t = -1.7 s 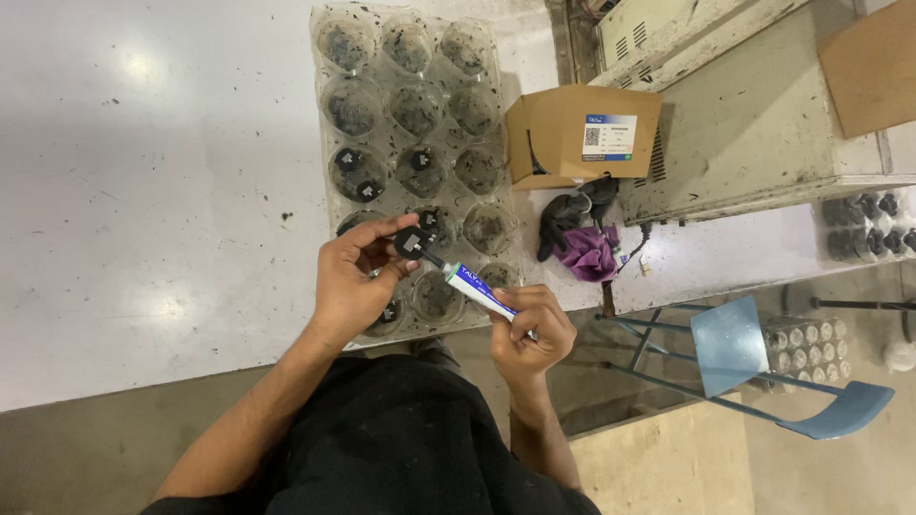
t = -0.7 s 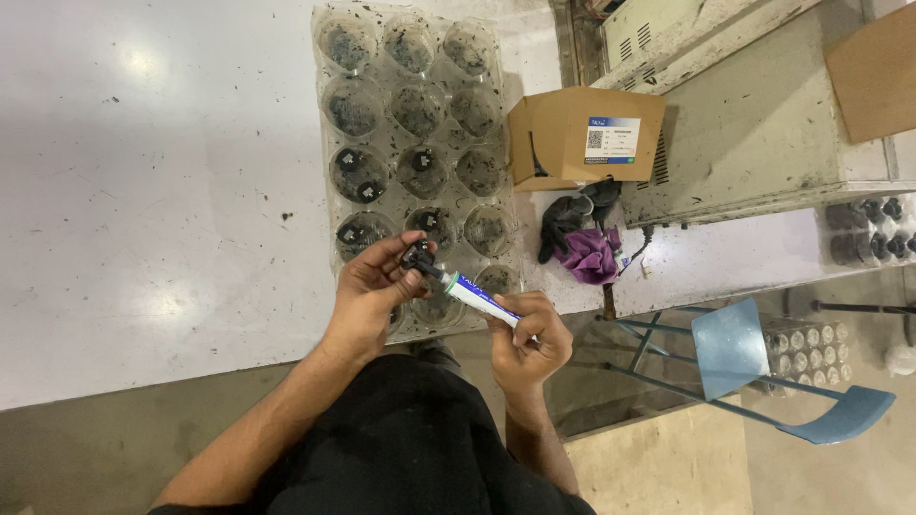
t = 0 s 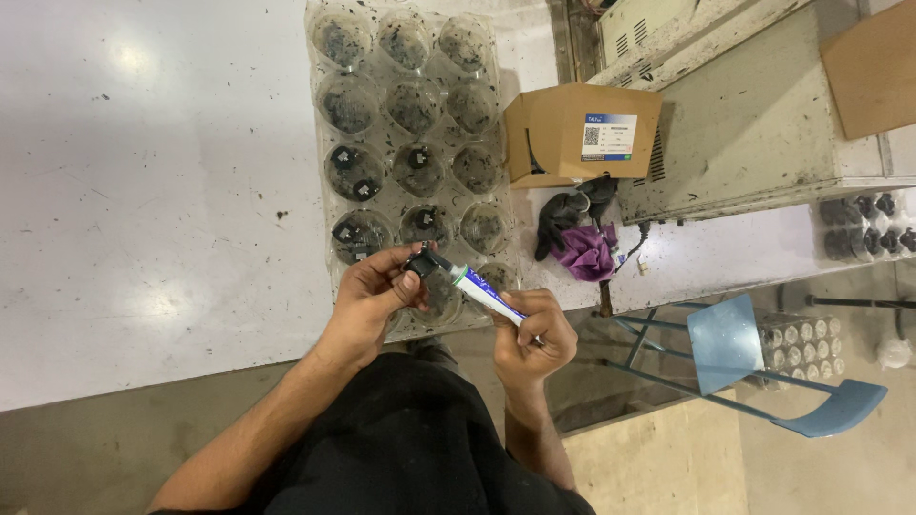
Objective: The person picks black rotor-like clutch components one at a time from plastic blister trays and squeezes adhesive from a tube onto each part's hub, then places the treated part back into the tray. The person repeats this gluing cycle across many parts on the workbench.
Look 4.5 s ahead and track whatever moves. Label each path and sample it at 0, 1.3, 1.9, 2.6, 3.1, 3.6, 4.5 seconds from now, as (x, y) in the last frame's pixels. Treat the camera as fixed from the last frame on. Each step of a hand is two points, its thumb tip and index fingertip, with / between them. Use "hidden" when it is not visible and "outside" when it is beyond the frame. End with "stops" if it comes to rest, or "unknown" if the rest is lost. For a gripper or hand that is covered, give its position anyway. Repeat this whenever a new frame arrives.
white and blue adhesive tube: (487, 295) (515, 310) (509, 306) (503, 307) (504, 321) (520, 314) (591, 323)
small round black component: (422, 263) (373, 231) stops
left hand: (417, 275)/(427, 250) (379, 250)/(359, 233) (384, 252)/(358, 228) (324, 176)/(332, 153) (317, 173)/(328, 139) (296, 186)/(299, 175) (274, 193)/(248, 183)
right hand: (496, 299)/(522, 335) (518, 325)/(539, 352) (511, 318)/(532, 349) (507, 320)/(529, 350) (505, 333)/(525, 361) (521, 329)/(542, 357) (591, 332)/(611, 360)

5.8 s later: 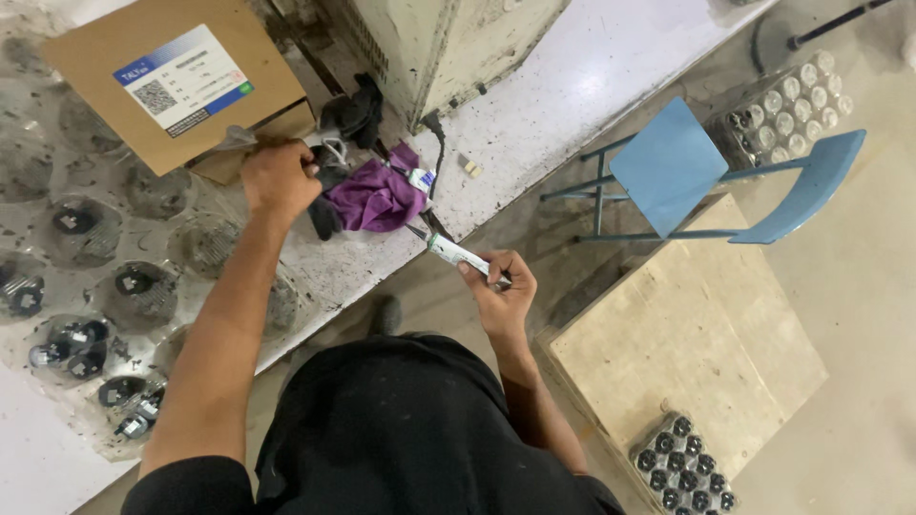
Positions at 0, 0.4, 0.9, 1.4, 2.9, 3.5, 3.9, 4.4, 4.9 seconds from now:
white and blue adhesive tube: (458, 256) (405, 242) (392, 260) (397, 274) (408, 347) (386, 319) (386, 316) (379, 321) (369, 331)
dark grey work glove with white cuff: (326, 179) (343, 224) (340, 244) (346, 267) (362, 356) (327, 305) (334, 304) (334, 313) (320, 322)
left hand: (312, 168)/(309, 160) (322, 235)/(309, 235) (335, 251)/(322, 235) (342, 266)/(340, 246) (372, 338)/(363, 323) (332, 297)/(320, 279) (321, 316)/(317, 291) (337, 311)/(318, 295) (317, 318)/(297, 301)
right hand: (464, 265)/(491, 279) (415, 250)/(444, 260) (401, 269)/(430, 273) (408, 280)/(434, 279) (401, 336)/(385, 351) (371, 335)/(387, 312) (374, 331)/(381, 301) (366, 337)/(376, 309) (355, 362)/(362, 316)

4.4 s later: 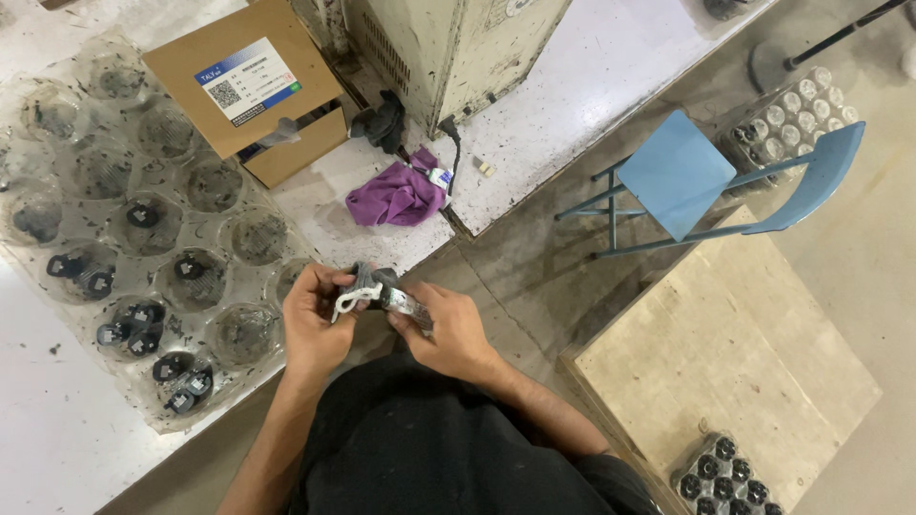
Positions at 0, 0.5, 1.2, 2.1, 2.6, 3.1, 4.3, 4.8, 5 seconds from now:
white and blue adhesive tube: (405, 303) (397, 309) (397, 303) (398, 300) (387, 302) (381, 299) (391, 313) stops
dark grey work glove with white cuff: (365, 289) (353, 294) (346, 309) (361, 305) (337, 271) (333, 266) (346, 285) (355, 282) (351, 279)
left hand: (366, 298)/(349, 282) (349, 303)/(331, 282) (340, 310)/(319, 301) (357, 318)/(341, 300) (336, 273)/(316, 255) (335, 266)/(316, 246) (349, 280)/(329, 262) stops
right hand: (393, 317)/(402, 292) (384, 337)/(390, 296) (441, 290)/(424, 286) (423, 301)/(419, 286) (411, 335)/(400, 329) (400, 326)/(394, 331) (409, 325)/(399, 344) (404, 352)/(400, 348) (396, 352)/(397, 349)

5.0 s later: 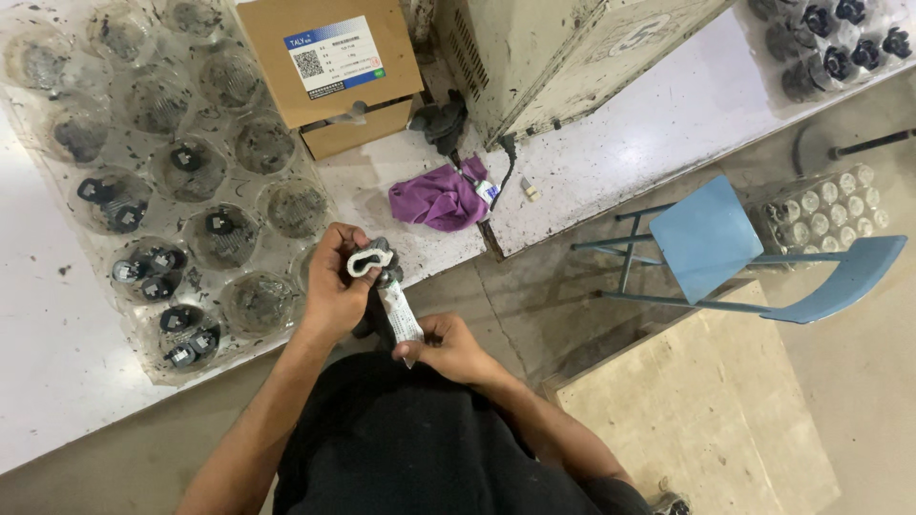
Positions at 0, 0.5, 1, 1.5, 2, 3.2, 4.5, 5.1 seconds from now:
white and blue adhesive tube: (399, 313) (406, 310) (405, 311) (404, 308) (399, 314) (400, 291) (438, 331) (418, 331)
dark grey work glove with white cuff: (375, 269) (377, 271) (371, 270) (374, 269) (366, 268) (361, 227) (401, 274) (371, 273)
left hand: (378, 269)/(365, 246) (382, 270)/(368, 248) (376, 265)/(362, 244) (379, 268)/(364, 245) (370, 263)/(356, 241) (375, 218)/(351, 198) (413, 256)/(408, 240) (382, 262)/(358, 244)
right hand: (399, 350)/(400, 347) (411, 338)/(406, 348) (418, 329)/(406, 337) (406, 337)/(402, 336) (404, 340)/(388, 339) (419, 342)/(424, 333) (445, 421)/(427, 379) (424, 412)/(421, 338)

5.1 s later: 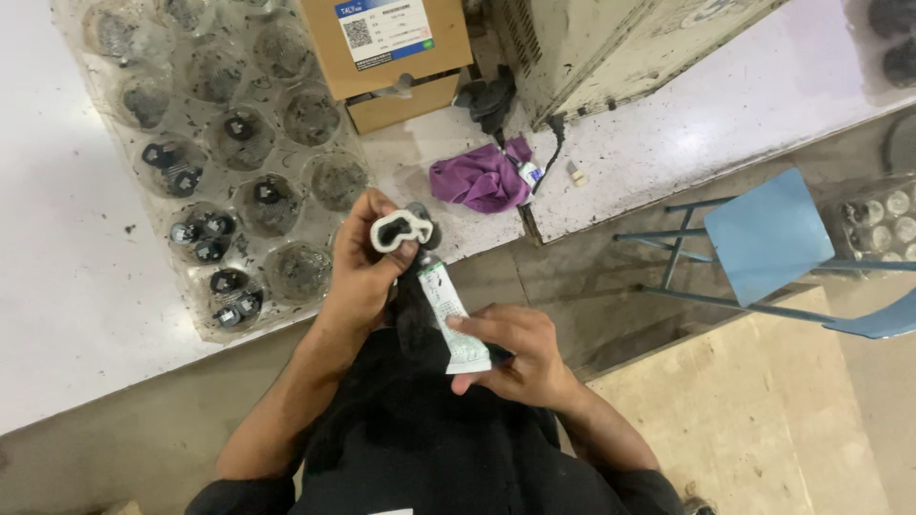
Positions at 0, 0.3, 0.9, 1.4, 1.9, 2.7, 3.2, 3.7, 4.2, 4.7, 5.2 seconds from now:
white and blue adhesive tube: (451, 312) (457, 306) (481, 295) (476, 291) (487, 293) (490, 270) (487, 263) (494, 276) (508, 273) (516, 292) (537, 324)
dark grey work glove with white cuff: (408, 250) (408, 262) (425, 273) (415, 270) (428, 275) (424, 270) (430, 246) (433, 265) (421, 220) (489, 113) (505, 86)
left hand: (420, 240)/(397, 221) (414, 258)/(383, 240) (425, 272)/(400, 261) (421, 272)/(393, 261) (427, 276)/(401, 264) (419, 256)/(399, 236) (424, 252)/(405, 235) (428, 265)/(410, 247) (400, 227)/(387, 200) (480, 122)/(463, 104) (499, 96)/(493, 71)
right hand: (452, 392)/(454, 320) (463, 353)/(468, 295) (483, 313)/(498, 290) (485, 307)/(495, 295) (490, 301)/(509, 293) (509, 279)/(498, 261) (499, 276)/(499, 254) (499, 289)/(505, 266) (524, 287)/(513, 269) (529, 312)/(521, 295) (547, 345)/(541, 322)

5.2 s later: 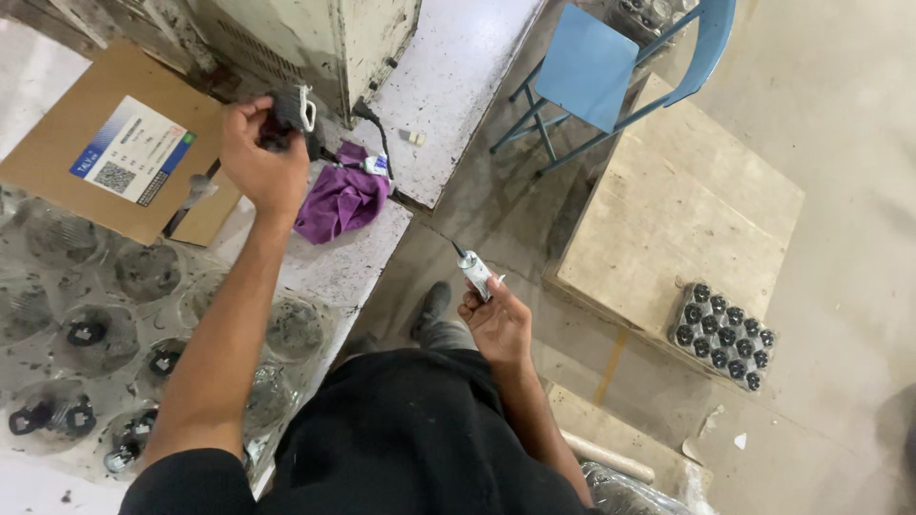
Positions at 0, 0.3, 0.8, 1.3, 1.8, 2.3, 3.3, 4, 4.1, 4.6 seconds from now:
white and blue adhesive tube: (477, 273) (525, 245) (599, 209) (598, 177) (585, 51) outside outside outside outside outside
dark grey work glove with white cuff: (291, 114) (293, 100) (273, 133) hidden hidden hidden hidden hidden hidden hidden
left hand: (295, 124)/(270, 108) (271, 123)/(281, 107) (428, 189)/(431, 175) (485, 144)/(485, 132) (493, 59)/(491, 41) (474, 46)/(468, 29) outside outside outside outside
right hand: (496, 282)/(478, 269) (545, 254)/(530, 248) (620, 220)/(602, 213) (618, 182)/(599, 173) (606, 49)/(585, 51) outside outside outside outside outside

